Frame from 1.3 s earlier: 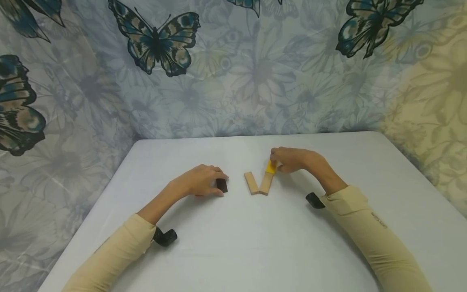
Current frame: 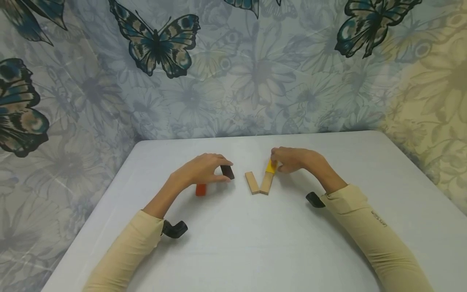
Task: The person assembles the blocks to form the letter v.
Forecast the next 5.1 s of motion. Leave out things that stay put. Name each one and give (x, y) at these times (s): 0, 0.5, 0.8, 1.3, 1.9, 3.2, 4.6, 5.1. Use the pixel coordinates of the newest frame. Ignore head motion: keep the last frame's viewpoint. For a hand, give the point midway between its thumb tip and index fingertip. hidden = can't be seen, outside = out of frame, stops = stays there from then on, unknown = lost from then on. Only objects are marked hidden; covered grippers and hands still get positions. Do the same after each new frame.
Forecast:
dark brown wooden block: (227, 171) (236, 162) (239, 156) (244, 154) (243, 161) (245, 164) stops
left hand: (237, 174) (246, 165) (249, 160) (253, 156) (254, 163) (255, 164) stops

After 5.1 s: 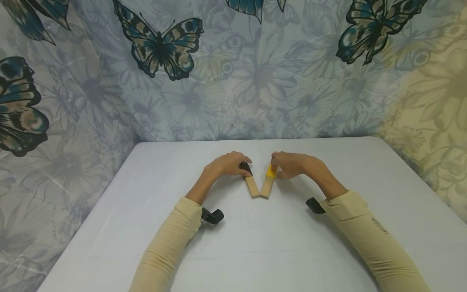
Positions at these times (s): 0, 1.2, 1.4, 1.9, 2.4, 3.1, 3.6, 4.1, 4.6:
orange-red wooden block: (202, 191) (202, 191) (202, 191) (202, 191) (202, 191) (202, 191) (201, 190) (202, 188) (217, 174)
left hand: (257, 170) (257, 169) (257, 168) (250, 163) (227, 166) (211, 192) (209, 193) (211, 190) (226, 176)

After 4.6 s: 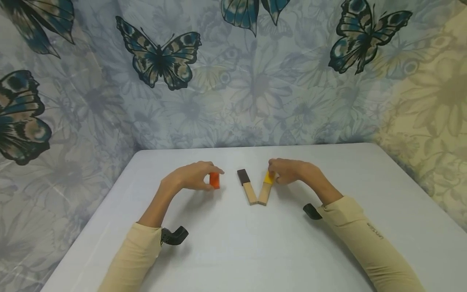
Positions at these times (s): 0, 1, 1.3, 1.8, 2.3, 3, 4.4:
orange-red wooden block: (215, 180) (232, 158) (236, 157) (237, 157) (237, 159) stops
left hand: (223, 182) (242, 160) (244, 158) (245, 158) (247, 161) (249, 165) (249, 166)

